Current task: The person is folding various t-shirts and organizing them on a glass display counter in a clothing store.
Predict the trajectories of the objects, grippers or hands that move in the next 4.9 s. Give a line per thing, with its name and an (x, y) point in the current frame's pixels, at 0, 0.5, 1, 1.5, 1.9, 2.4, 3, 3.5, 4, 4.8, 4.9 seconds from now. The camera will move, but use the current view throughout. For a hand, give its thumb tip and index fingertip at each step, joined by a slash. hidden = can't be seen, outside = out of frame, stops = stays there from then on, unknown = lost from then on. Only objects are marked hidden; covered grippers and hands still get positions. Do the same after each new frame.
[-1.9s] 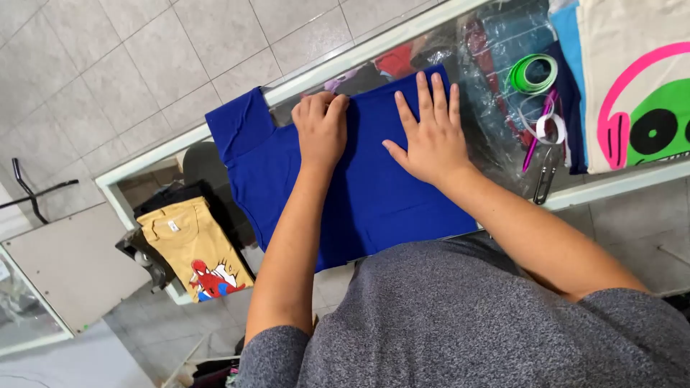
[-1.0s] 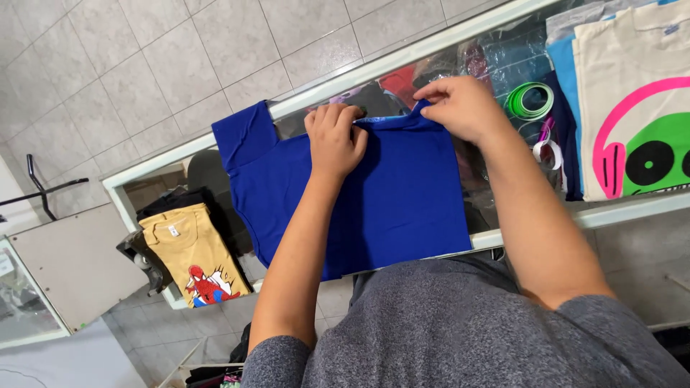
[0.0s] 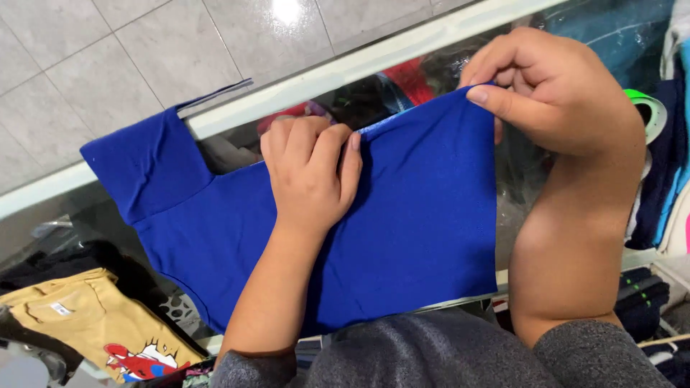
blue long-sleeved shirt with striped front: (345, 228) (347, 233) (348, 236) (347, 237) (347, 237) (346, 234) (344, 231) (346, 239) (333, 239) (325, 280) (328, 284)
left hand: (354, 135)/(347, 136) (347, 144)/(358, 133) (338, 130)/(344, 129) (352, 132)/(356, 132) (338, 132)/(341, 132) (336, 128)/(339, 122) (338, 126)/(347, 126) (368, 132)/(374, 120) (367, 144)/(371, 131) (272, 361)/(243, 337) (277, 358)/(244, 333)
right hand: (469, 94)/(470, 82) (470, 99)/(476, 96) (464, 100)/(475, 93) (473, 91)/(479, 93) (462, 95)/(464, 93) (491, 98)/(489, 90) (487, 85)/(481, 90) (479, 114)/(463, 112) (405, 115)/(393, 119) (401, 315)/(415, 284) (405, 326)/(421, 292)

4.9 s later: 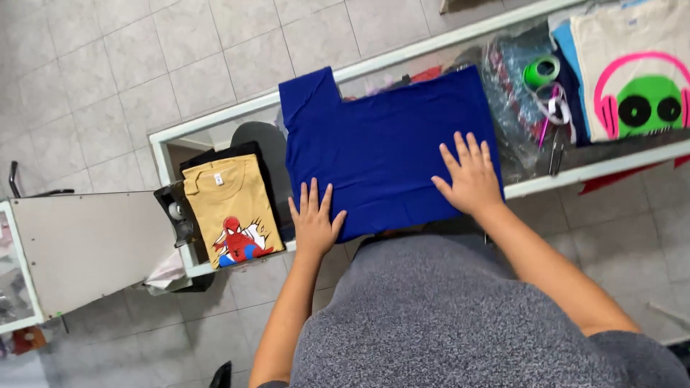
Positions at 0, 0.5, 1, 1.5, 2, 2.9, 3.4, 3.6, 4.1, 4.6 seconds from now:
blue long-sleeved shirt with striped front: (386, 156) (394, 151) (392, 150) (392, 135) (393, 135) (399, 142) (408, 144) (411, 141) (414, 131) (413, 111)
left hand: (346, 212)/(330, 185) (347, 202)/(331, 176) (344, 143)/(325, 113) (335, 222)/(321, 215) (355, 240)/(345, 233) (331, 271)/(331, 282) (358, 291)/(355, 293) (342, 290)/(339, 287) (313, 250)/(299, 245) (297, 192)/(284, 187)
right hand: (433, 178)/(442, 146) (427, 171)/(441, 133) (419, 132)/(433, 90) (447, 189)/(446, 173) (489, 198)/(478, 182) (496, 188)/(496, 182) (498, 174)/(497, 178) (502, 172)/(492, 173) (497, 189)/(498, 182) (499, 152)/(490, 148)

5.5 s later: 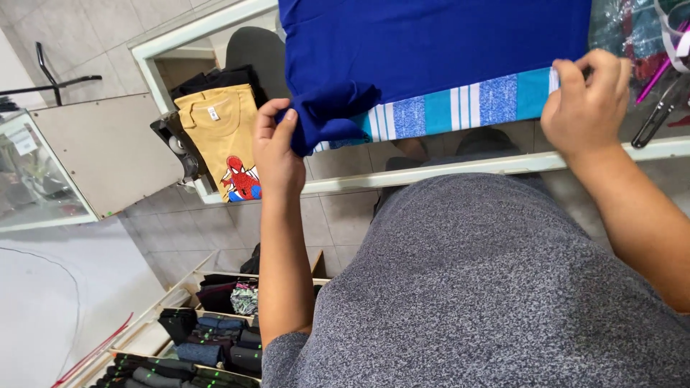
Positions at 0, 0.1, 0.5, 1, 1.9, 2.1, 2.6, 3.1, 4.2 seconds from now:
blue long-sleeved shirt with striped front: (431, 54) (426, 52) (393, 67) (357, 81) (412, 61) (406, 65) (419, 67) (427, 61) (461, 110)
left hand: (291, 113)/(285, 105) (299, 119)/(292, 109) (301, 129)/(301, 106) (318, 163)/(322, 152) (318, 166)/(320, 159) (321, 158)/(317, 163) (369, 104)/(351, 78) (355, 94)/(354, 91) (404, 152)/(371, 130)
right hand: (580, 88)/(561, 63) (538, 96)/(524, 76) (356, 152)/(352, 130) (313, 92)/(314, 68) (543, 88)/(564, 85) (548, 92)/(569, 62) (536, 84)/(541, 58) (552, 71)/(554, 63) (529, 157)/(521, 121)

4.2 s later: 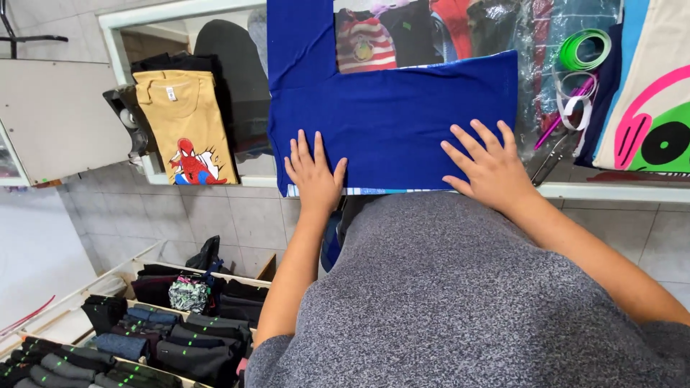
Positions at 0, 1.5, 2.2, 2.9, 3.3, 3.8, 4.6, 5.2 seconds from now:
blue long-sleeved shirt with striped front: (394, 127) (382, 129) (387, 145) (390, 153) (387, 152) (377, 155) (319, 153) (325, 157)
right hand: (445, 177)/(440, 144) (494, 61)/(488, 50) (499, 99)/(491, 95) (483, 138)/(486, 118) (475, 132)/(486, 114) (401, 147)/(404, 133) (316, 197)/(319, 187) (364, 234)/(375, 229)

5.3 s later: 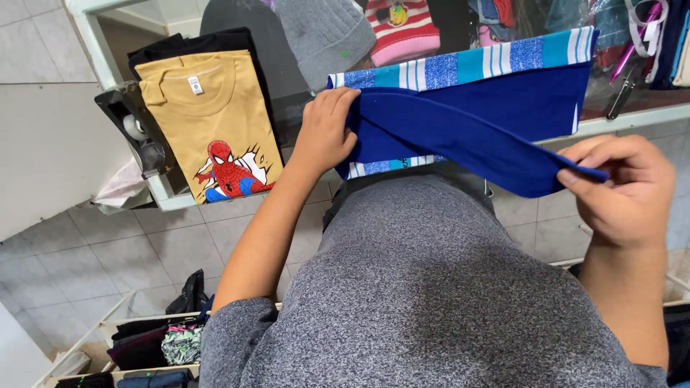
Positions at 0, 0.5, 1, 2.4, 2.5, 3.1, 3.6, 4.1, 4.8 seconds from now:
blue long-sleeved shirt with striped front: (461, 108) (462, 105) (470, 96) (481, 97) (480, 98) (462, 103) (450, 104) (453, 87) (464, 99)
left hand: (344, 130)/(357, 94) (352, 101)/(354, 89) (372, 101)/(372, 86) (426, 123)/(416, 116) (409, 111)/(399, 99) (359, 92)/(354, 89) (420, 117)/(408, 74) (415, 91)/(412, 44) (557, 144)/(552, 145)
right hand: (559, 175)/(589, 163) (588, 81)/(608, 77) (560, 60)/(578, 39) (565, 78)/(579, 63) (563, 78)/(584, 57) (564, 74)/(568, 61) (491, 86)/(520, 38) (546, 76)/(565, 45) (587, 101)/(555, 89)

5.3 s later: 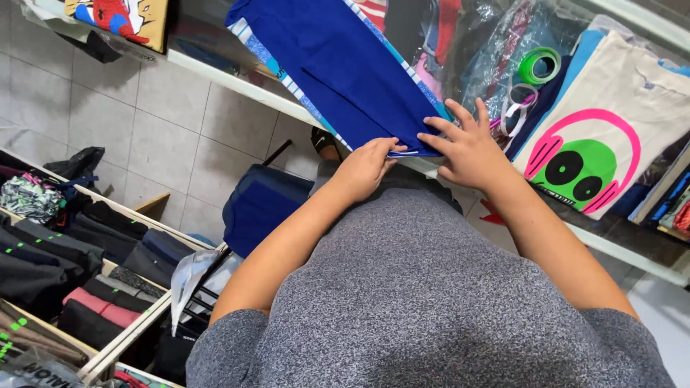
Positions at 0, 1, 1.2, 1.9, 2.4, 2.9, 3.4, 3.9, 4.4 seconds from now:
blue long-sleeved shirt with striped front: (340, 70) (267, 34) (257, 11) (285, 28) (271, 21) (279, 16) (275, 28) (295, 55) (331, 56)
left hand: (398, 159)/(395, 150) (263, 87)/(278, 86) (246, 61)/(261, 58) (242, 28)/(250, 27) (236, 24)/(232, 21) (246, 29)/(237, 23) (229, 48)/(225, 15) (241, 63)/(246, 43) (299, 26)/(296, 17)
right hand: (444, 163)/(421, 136) (342, 44)/(322, 29) (301, 7)/outside outside outside (244, 47)/(255, 2) (284, 57)/(278, 37) (328, 72)/(336, 45) (369, 59)/(392, 31)

